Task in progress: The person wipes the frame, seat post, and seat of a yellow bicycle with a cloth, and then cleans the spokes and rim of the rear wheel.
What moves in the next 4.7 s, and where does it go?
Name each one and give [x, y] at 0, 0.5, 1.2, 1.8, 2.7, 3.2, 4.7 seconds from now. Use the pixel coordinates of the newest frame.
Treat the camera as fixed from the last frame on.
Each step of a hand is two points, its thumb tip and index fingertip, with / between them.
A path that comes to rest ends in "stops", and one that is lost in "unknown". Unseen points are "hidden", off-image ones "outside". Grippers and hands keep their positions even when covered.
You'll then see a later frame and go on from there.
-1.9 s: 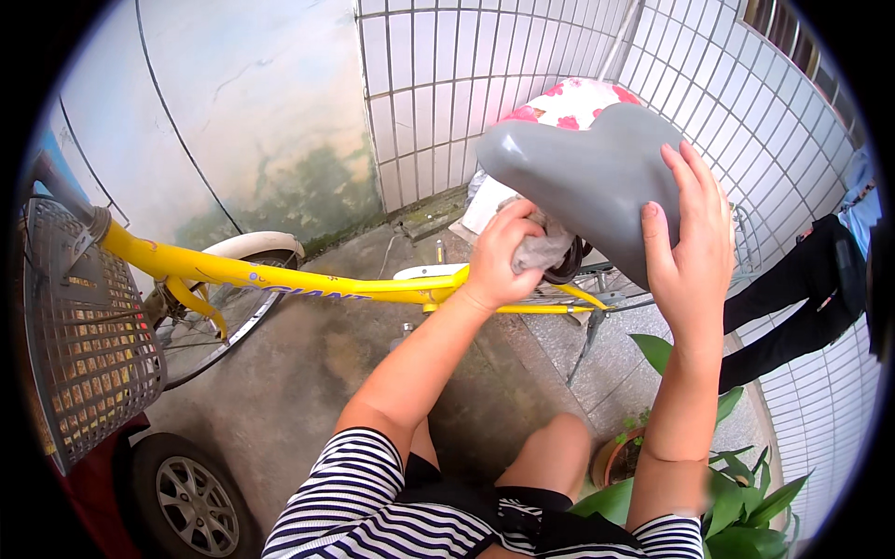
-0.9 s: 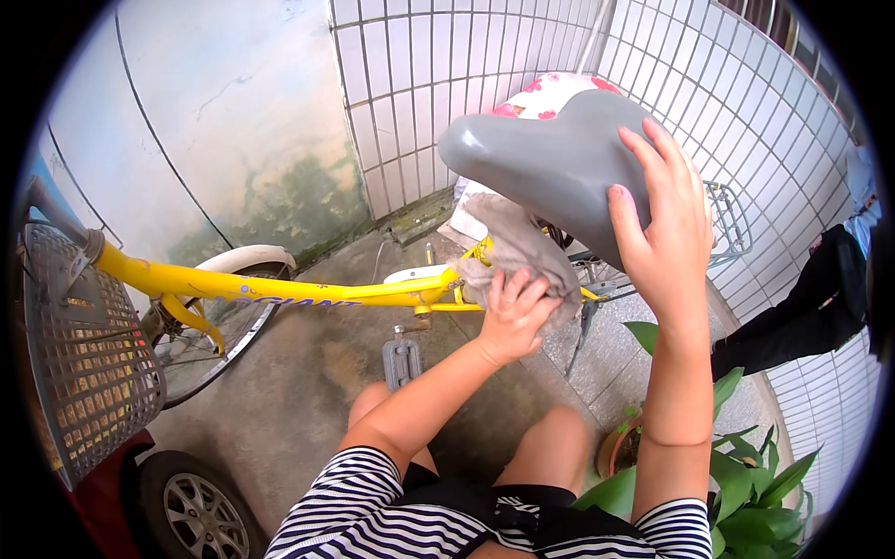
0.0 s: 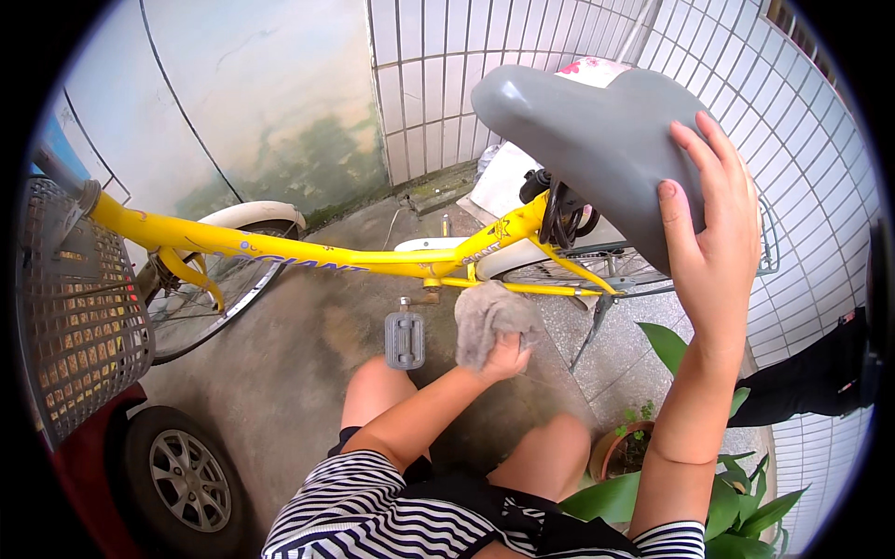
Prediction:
grey cleaning cloth: [489, 321] [470, 255] [586, 360] [735, 516] hidden hidden [819, 235]
left hand: [534, 334]/[519, 302] [505, 272]/[484, 271] [528, 372]/[529, 362] [763, 495]/[739, 487] unknown
right hand: [677, 185]/[684, 134] [682, 185]/[681, 133] [655, 250]/[660, 178] [740, 541]/[726, 531] unknown

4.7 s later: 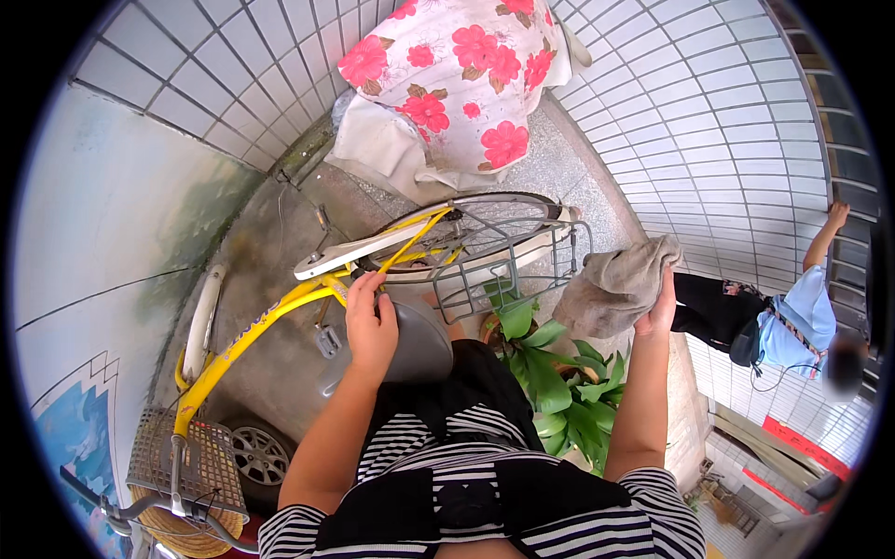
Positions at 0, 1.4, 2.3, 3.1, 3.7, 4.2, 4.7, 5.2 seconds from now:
grey cleaning cloth: [615, 286] [540, 211] [500, 224] [470, 228] [467, 244] [457, 235] [476, 196] [563, 207]
right hand: [666, 265]/[654, 247] [544, 187]/[548, 168] [506, 225]/[498, 216] [482, 224]/[476, 219] [453, 246]/[458, 240] [461, 234]/[460, 224] [495, 183]/[473, 172] [593, 195]/[562, 182]

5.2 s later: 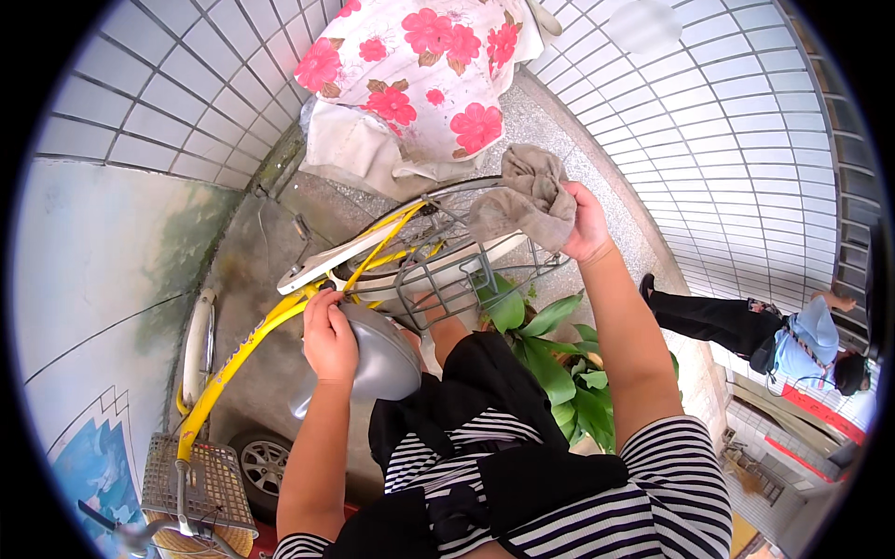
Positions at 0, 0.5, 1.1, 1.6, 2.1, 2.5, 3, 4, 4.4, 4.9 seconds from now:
grey cleaning cloth: [527, 198] [455, 181] [410, 265] [427, 250] [428, 238] [457, 237] [469, 237] [399, 276] [379, 244] [388, 243]
right hand: [561, 181]/[524, 169] [495, 180]/[470, 179] [438, 256]/[420, 275] [452, 256]/[448, 276] [448, 241]/[433, 248] [451, 254]/[445, 263] [473, 237]/[473, 238] [417, 265]/[412, 285] [379, 284]/[372, 295] [390, 273]/[382, 272]

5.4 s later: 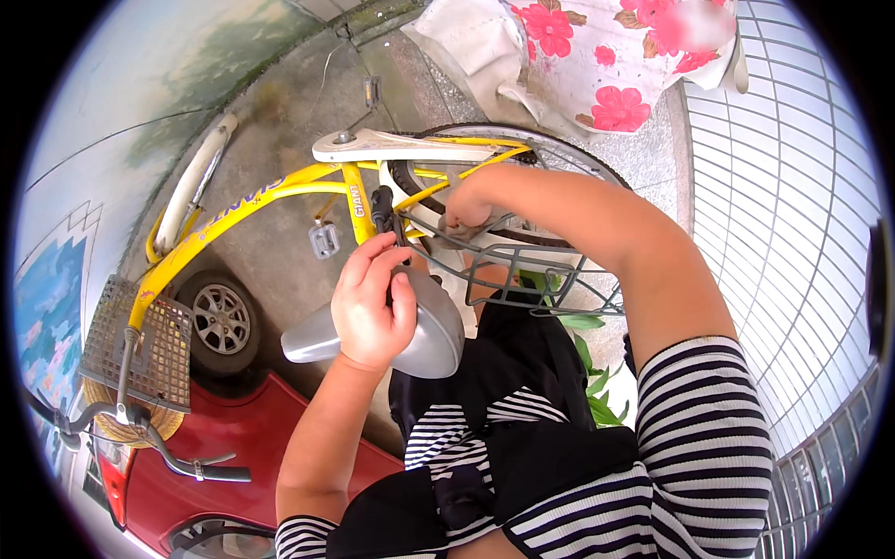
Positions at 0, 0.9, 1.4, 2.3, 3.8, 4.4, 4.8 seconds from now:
grey cleaning cloth: [456, 224] [587, 92] [684, 292] [589, 420] [633, 365] [645, 332] [654, 226]
left hand: [399, 275]/[404, 252] [393, 269]/[398, 248] [386, 258]/[394, 242] [353, 205]/[356, 180] [639, 368]/[630, 357] [593, 278]/[603, 259] [540, 232]/[550, 204]
right hand: [471, 220]/[457, 231] [610, 88]/[599, 63] [703, 306]/[698, 273] [607, 433]/[609, 413] [649, 385]/[652, 368] [653, 335]/[652, 324] [648, 238]/[657, 228]

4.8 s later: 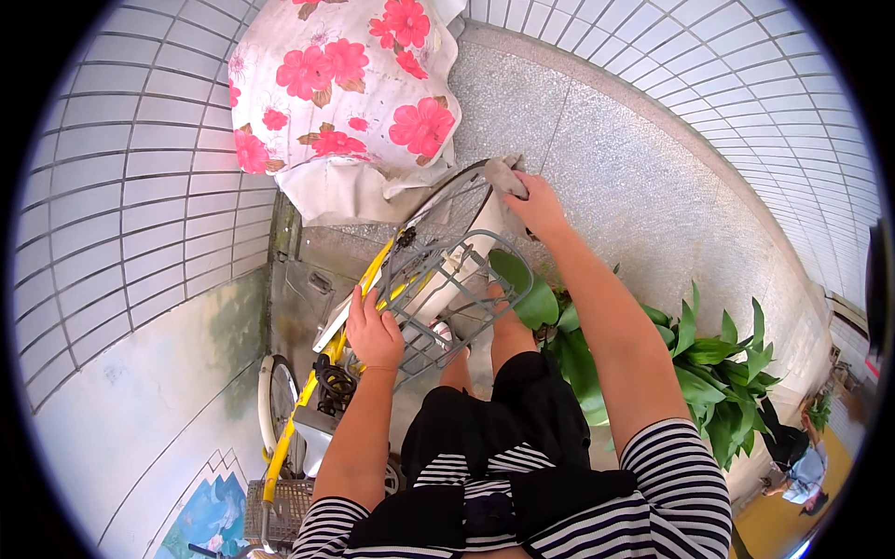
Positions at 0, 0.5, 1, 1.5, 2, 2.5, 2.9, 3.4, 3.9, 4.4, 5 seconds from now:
grey cleaning cloth: [505, 179] [483, 240] [491, 199] [451, 274] [435, 278] [432, 284] [494, 248] [480, 274] [509, 191] [522, 176] [505, 183]
left hand: [387, 313]/[372, 291] [394, 315]/[382, 295] [393, 319]/[382, 299] [396, 318]/[385, 300] [403, 321]/[391, 299] [403, 324]/[391, 300] [399, 324]/[389, 300] [394, 324]/[385, 299] [388, 327]/[379, 304] [388, 330]/[377, 310] [384, 340]/[374, 320]
right hand: [509, 196]/[516, 173] [503, 268]/[483, 257] [502, 234]/[485, 221] [493, 282]/[469, 287] [467, 281]/[428, 299] [467, 292]/[418, 305] [508, 261]/[489, 283] [475, 293]/[450, 308] [522, 228]/[502, 207] [529, 168]/[521, 160] [512, 174]/[510, 172]

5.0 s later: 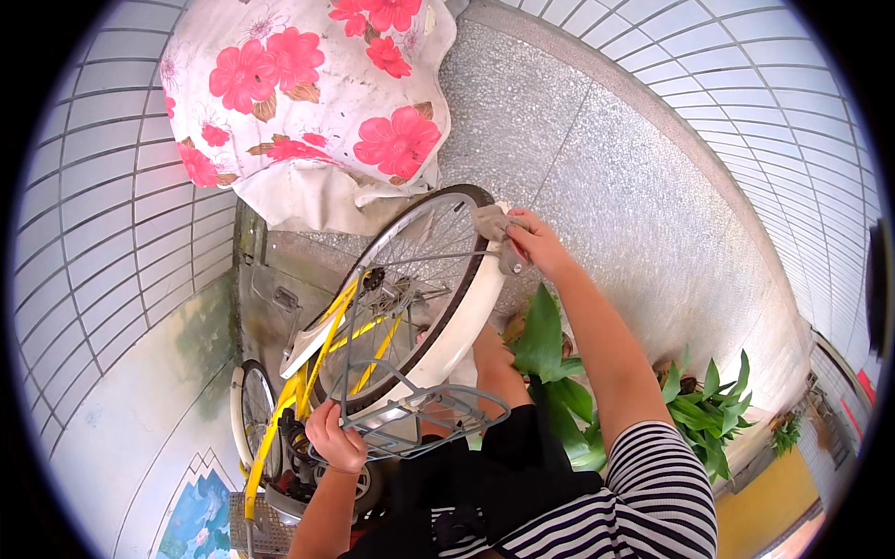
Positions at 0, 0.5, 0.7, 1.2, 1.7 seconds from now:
grey cleaning cloth: [499, 232] [533, 237] [514, 244] [503, 235] [542, 262]
right hand: [509, 224]/[507, 216] [544, 235]/[533, 232] [524, 246]/[515, 237] [504, 241]/[506, 238] [535, 276]/[532, 265]

